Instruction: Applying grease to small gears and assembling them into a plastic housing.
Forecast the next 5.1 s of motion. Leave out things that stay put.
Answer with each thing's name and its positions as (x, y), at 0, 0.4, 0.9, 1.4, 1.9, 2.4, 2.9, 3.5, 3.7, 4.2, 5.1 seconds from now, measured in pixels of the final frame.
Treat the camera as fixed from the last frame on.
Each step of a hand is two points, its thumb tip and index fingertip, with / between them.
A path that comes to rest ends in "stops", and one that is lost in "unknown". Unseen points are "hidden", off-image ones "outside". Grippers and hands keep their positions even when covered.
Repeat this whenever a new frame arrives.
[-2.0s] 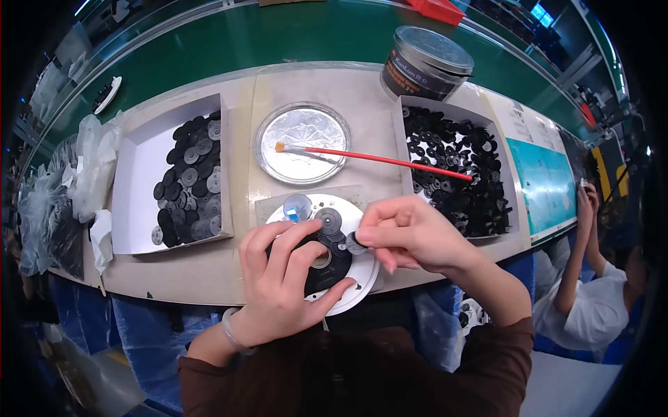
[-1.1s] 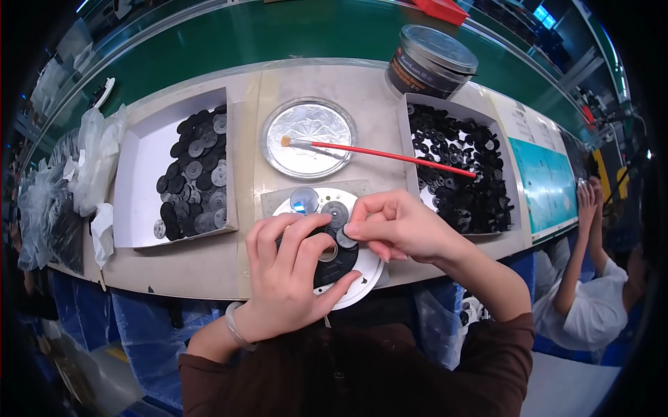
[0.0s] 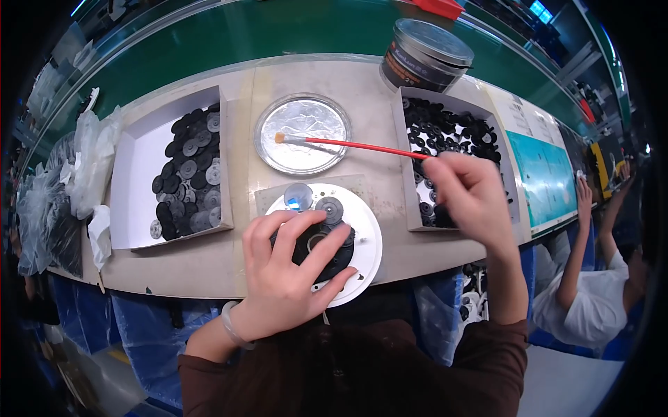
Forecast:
red-handled brush: (372, 147) (372, 147) (372, 147) (372, 147) (372, 147) (372, 147) (372, 147) (376, 149) (388, 137) (361, 97) (391, 76)
small black gear: hidden (427, 209) (366, 208) (343, 229) stops
left hand: (341, 268)/(331, 234) (337, 270)/(338, 238) (340, 272)/(337, 239) (344, 272)/(341, 241) stops
right hand: (426, 163)/(440, 197) (432, 211)/(435, 199) (372, 211)/(376, 214) (342, 227)/(370, 231) (344, 217)/(361, 223) (350, 216)/(364, 223) (337, 219)/(361, 231) (449, 164)/(453, 148) (473, 151)/(477, 136) (315, 116)/(319, 110) (388, 66)/(385, 75)

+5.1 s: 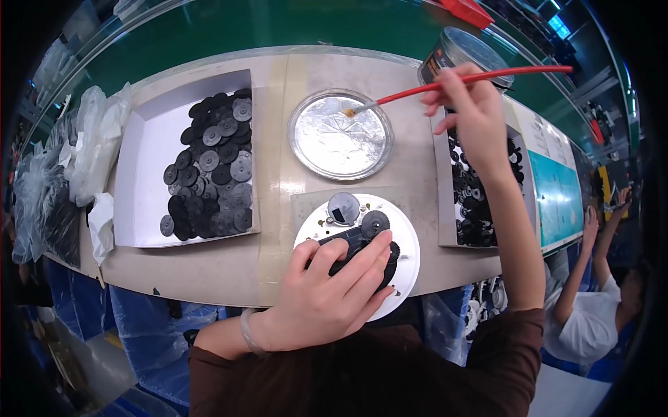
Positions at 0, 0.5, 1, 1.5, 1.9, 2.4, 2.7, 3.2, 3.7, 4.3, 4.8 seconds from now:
red-handled brush: (436, 85) (490, 278) (490, 272) (483, 244) (494, 229) (429, 154) stops
white round housing with black gearbox: (357, 255) (357, 255) (357, 255) (357, 255) (357, 255) (357, 256) (363, 200) (283, 25) (238, 17) stops
left hand: (377, 286)/(381, 255) (375, 287)/(374, 262) (372, 285)/(372, 261) (364, 288)/(369, 260) (368, 285)/(370, 259) (369, 289)/(360, 266) (363, 205)/(340, 186) (274, 30)/(272, 29) (255, 6)/(265, 6) (226, 201)/(244, 180) (275, 269)/(296, 266)
right hand: (442, 77)/(436, 86) (499, 291)/(508, 286) (499, 281)/(505, 274) (495, 246)/(504, 242) (525, 217)/(520, 222) (503, 163)/(485, 152) (520, 203)/(528, 180) (551, 283)/(558, 275) (492, 296)/(494, 295) (446, 284)/(445, 286) (445, 275)/(441, 276)

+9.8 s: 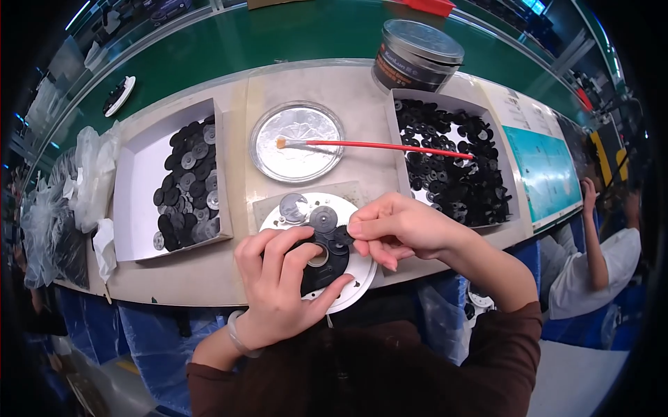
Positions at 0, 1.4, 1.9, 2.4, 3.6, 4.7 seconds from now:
red-handled brush: (376, 145) (376, 145) (376, 145) (376, 145) (355, 104) (384, 78)
small black gear: hidden hidden (427, 183) (341, 232) (340, 243) (340, 243)
left hand: (337, 276)/(314, 250) (334, 274)/(332, 243) (335, 274)/(331, 243) (341, 277)/(337, 248) stops
right hand: (349, 228)/(363, 254) (446, 189)/(442, 178) (429, 190)/(432, 181) (346, 228)/(355, 232) (388, 89)/(386, 83) (400, 60)/(394, 74)

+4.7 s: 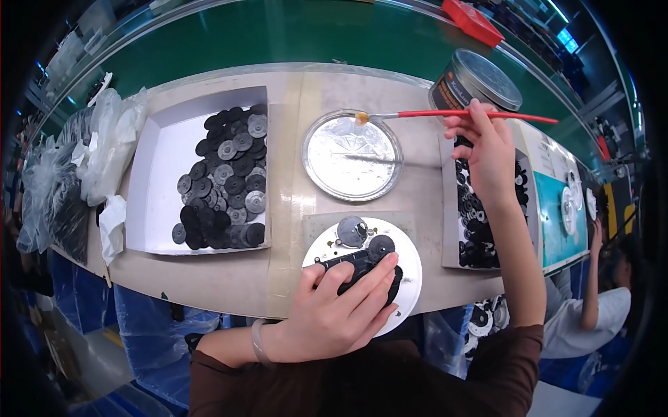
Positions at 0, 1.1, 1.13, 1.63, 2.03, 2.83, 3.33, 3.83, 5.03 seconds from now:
red-handled brush: (455, 113) (480, 295) (476, 293) (485, 294) (492, 279) (487, 209) (432, 206) stops
white round housing with black gearbox: (362, 276) (362, 276) (362, 276) (362, 276) (362, 276) (362, 272) (361, 121) (279, 35) (216, 38)
left hand: (383, 303)/(384, 277) (379, 304)/(375, 282) (378, 304)/(373, 283) (374, 304)/(371, 284) (373, 306)/(372, 284) (377, 301)/(374, 280) (352, 136)/(336, 121) (281, 36)/(282, 36) (285, 255)/(283, 255)
right hand: (476, 100)/(465, 111) (481, 305)/(486, 297) (479, 304)/(484, 295) (479, 302)/(489, 294) (499, 279)/(505, 275) (480, 204)/(474, 193) (521, 230)/(524, 210) (541, 304)/(543, 299) (483, 304)/(482, 309)

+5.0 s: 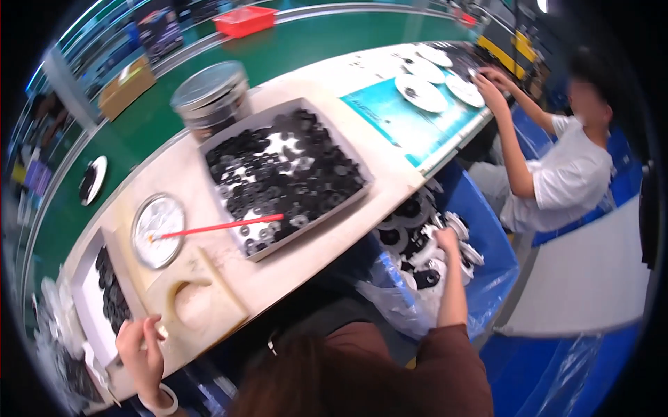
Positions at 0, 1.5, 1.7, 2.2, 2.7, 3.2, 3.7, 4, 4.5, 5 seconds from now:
white round housing with black gearbox: (428, 250) (199, 312) stops
large dark gear: hidden hidden hidden hidden (141, 273) (188, 282) (192, 284) (189, 286) stops
left hand: (147, 318)/(153, 319) (220, 315)/(201, 315) (222, 314)/(203, 314) (226, 313)/(207, 312) (222, 316)/(184, 310) (220, 318)/(190, 292) (222, 320)/(196, 295) (221, 320)/(197, 302) (223, 320)/(196, 298) (223, 319)/(195, 294)
right hand: (433, 235)/(437, 240) (219, 270)/(203, 260) (214, 267)/(203, 258) (141, 291)/(136, 287) (147, 271)/(163, 270) (193, 274)/(213, 278) (201, 278)/(218, 281) (197, 280)/(208, 281) (203, 254)/(215, 259) (261, 145)/(252, 135)

